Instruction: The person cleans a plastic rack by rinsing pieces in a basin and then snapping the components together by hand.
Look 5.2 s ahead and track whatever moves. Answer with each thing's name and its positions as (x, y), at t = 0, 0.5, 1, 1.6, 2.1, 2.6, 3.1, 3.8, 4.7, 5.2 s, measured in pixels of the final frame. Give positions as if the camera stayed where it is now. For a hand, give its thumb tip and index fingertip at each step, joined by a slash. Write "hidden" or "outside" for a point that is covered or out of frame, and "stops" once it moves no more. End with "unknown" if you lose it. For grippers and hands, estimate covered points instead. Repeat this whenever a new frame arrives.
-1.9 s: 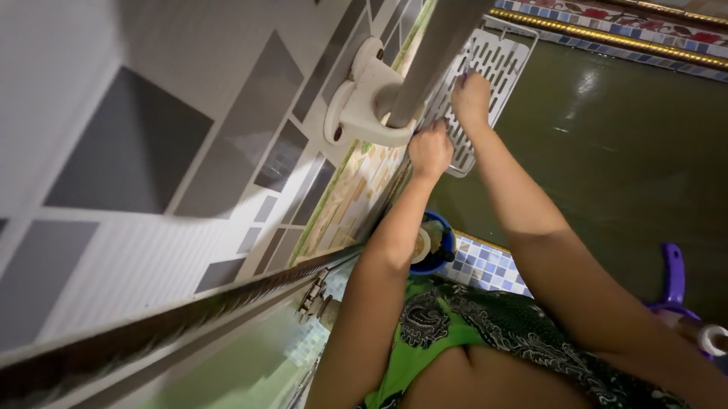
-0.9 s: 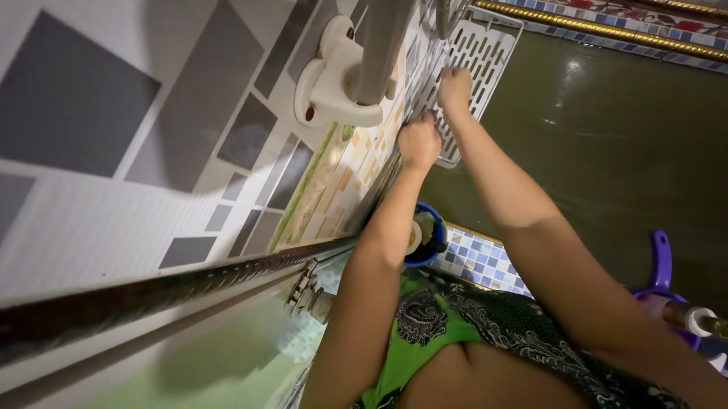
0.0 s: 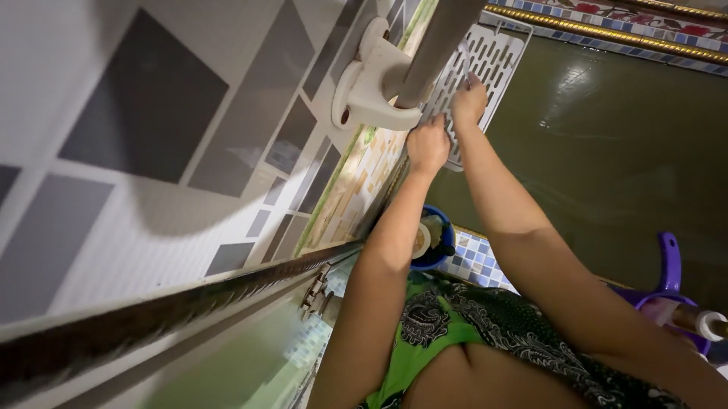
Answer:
clear and purple toothbrush: (469, 70) (471, 67) (475, 71) (474, 65) (463, 89) (472, 92) (452, 104) (444, 95) (508, 20) (517, 13)
left hand: (443, 130)/(442, 118) (445, 129)/(443, 124) (447, 127)/(445, 121) (445, 128)/(444, 121) (441, 127)/(438, 110) (443, 130)/(441, 126) (444, 132)/(443, 118) (446, 129)/(443, 121) (479, 134)/(470, 96) (478, 132)/(470, 93)
right hand: (466, 81)/(469, 75) (475, 81)/(472, 73) (473, 81)/(471, 75) (479, 73)/(474, 67) (454, 98)/(461, 88) (478, 89)/(470, 91) (458, 93)/(452, 96) (445, 81)/(444, 91) (532, 13)/(524, 8) (538, 17)/(534, 9)

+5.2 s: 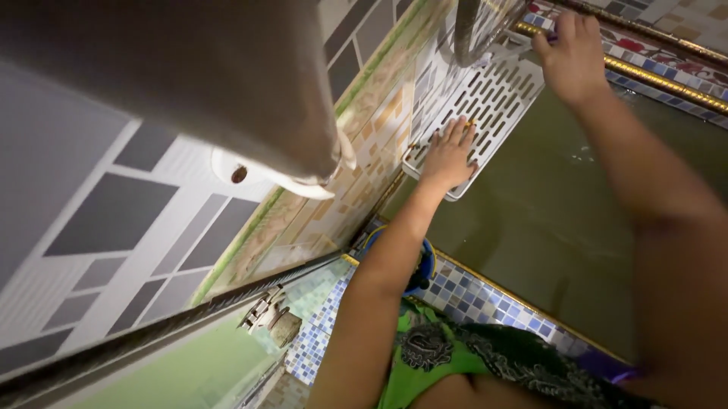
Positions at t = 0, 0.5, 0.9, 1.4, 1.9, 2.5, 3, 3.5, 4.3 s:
clear and purple toothbrush: (528, 48) (513, 65) (518, 50) (513, 51) (528, 48) (513, 74) (486, 89) (468, 90) (452, 99)
right hand: (549, 54)/(545, 46) (546, 70)/(541, 69) (543, 55)/(545, 52) (541, 60)/(543, 57) (548, 68)/(548, 63) (513, 84)/(507, 96) (487, 114)/(489, 109) (468, 95)/(462, 99) (448, 102)/(450, 106)

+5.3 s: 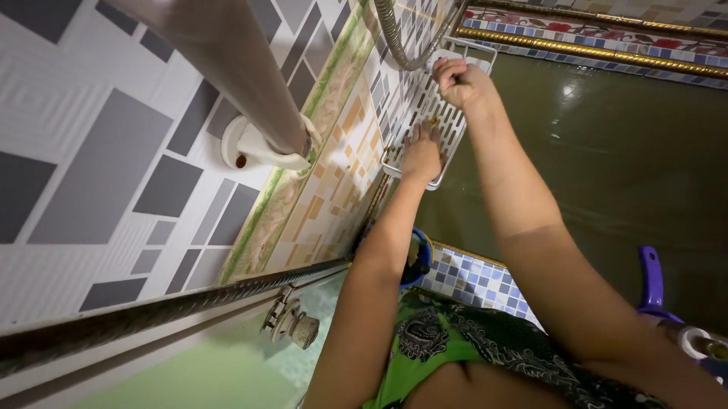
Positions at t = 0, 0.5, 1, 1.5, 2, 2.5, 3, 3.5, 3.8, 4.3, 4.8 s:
clear and purple toothbrush: (446, 68) (456, 59) (441, 96) (429, 101) (450, 79) (459, 79) (460, 83) (445, 85) (437, 86) (441, 100) (411, 159)
left hand: (443, 155)/(433, 125) (444, 158)/(435, 127) (446, 158)/(438, 127) (447, 147)/(437, 119) (445, 158)/(437, 125) (429, 171)/(411, 164) (415, 175)/(392, 167) (423, 177)/(392, 171) (426, 177)/(392, 180) (422, 179)/(388, 171) (417, 171)/(380, 171)
right hand: (446, 63)/(450, 59) (456, 58)/(458, 56) (439, 104)/(438, 105) (430, 108)/(425, 111) (446, 94)/(447, 94) (457, 98)/(458, 96) (451, 110)/(457, 91) (449, 96)/(445, 83) (440, 92)/(437, 84) (448, 115)/(441, 106) (421, 178)/(424, 167)

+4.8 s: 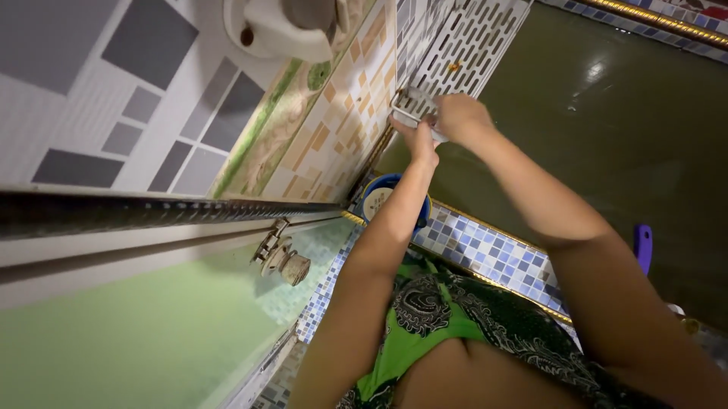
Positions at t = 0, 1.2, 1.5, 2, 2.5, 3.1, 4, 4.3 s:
clear and purple toothbrush: (428, 101) (386, 129) (388, 135) (386, 156) (392, 128) (391, 130) (466, 90) (435, 85)
left hand: (432, 117)/(391, 115) (442, 129)/(413, 133) (440, 128)/(411, 133) (442, 128)/(416, 132) (441, 128)/(414, 134) (441, 127)/(415, 131) (442, 131)/(419, 130) (443, 129)/(423, 122)
right hand: (436, 123)/(440, 112) (381, 134)/(378, 140) (380, 144)/(376, 150) (385, 174)/(384, 180) (379, 143)/(378, 146) (376, 143)/(375, 145) (488, 113)/(482, 105) (446, 97)/(446, 98)

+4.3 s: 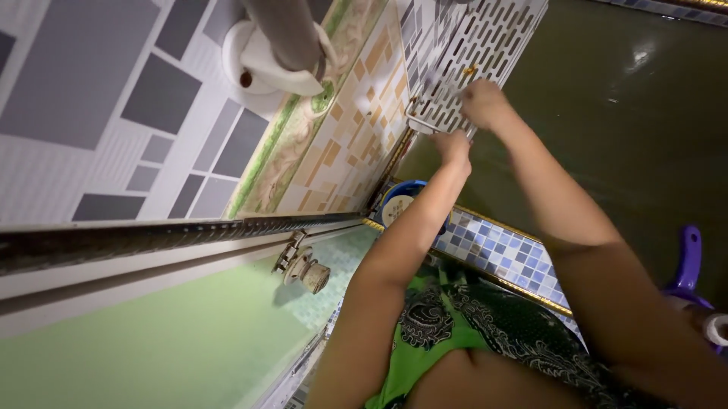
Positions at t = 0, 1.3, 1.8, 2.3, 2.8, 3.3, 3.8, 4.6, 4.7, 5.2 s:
clear and purple toothbrush: (453, 89) (478, 18) (503, 21) (539, 44) (574, 68) (609, 91) (565, 152) (591, 176) (582, 179) (546, 107)
left hand: (462, 132)/(442, 126) (466, 134)/(446, 123) (464, 130)/(444, 117) (461, 131)/(449, 114) (465, 131)/(450, 114) (539, 114)/(539, 117) (509, 143)/(512, 145) (543, 91)/(546, 82) (540, 95)/(546, 79) (457, 68)/(472, 59)
right hand: (465, 100)/(464, 101) (471, 40)/(472, 38) (507, 53)/(505, 38) (470, 53)/(459, 46) (465, 63)/(453, 62) (575, 113)/(564, 110) (542, 150)/(534, 147) (577, 179)/(572, 184) (571, 176)/(564, 177) (532, 133)/(531, 132)

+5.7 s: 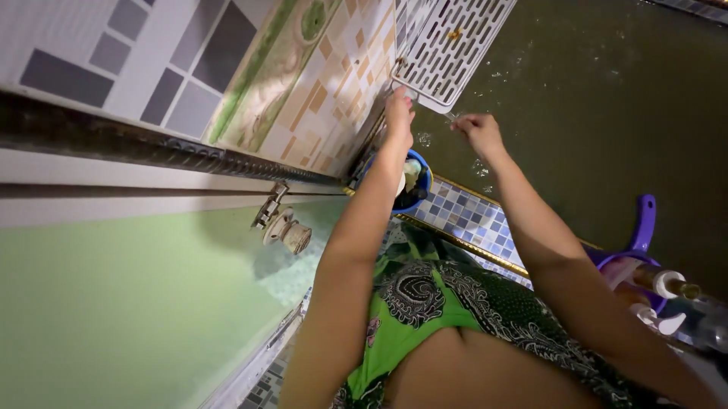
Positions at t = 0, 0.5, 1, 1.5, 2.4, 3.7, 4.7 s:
clear and purple toothbrush: (439, 110) (431, 114) (430, 115) (440, 116) (434, 111) (426, 107) (448, 78)
right hand: (459, 123)/(454, 129) (454, 121)/(452, 122) (454, 125)/(450, 128) (462, 130)/(460, 133) (452, 122)/(453, 128) (445, 120)/(443, 125) (457, 97)/(453, 103)

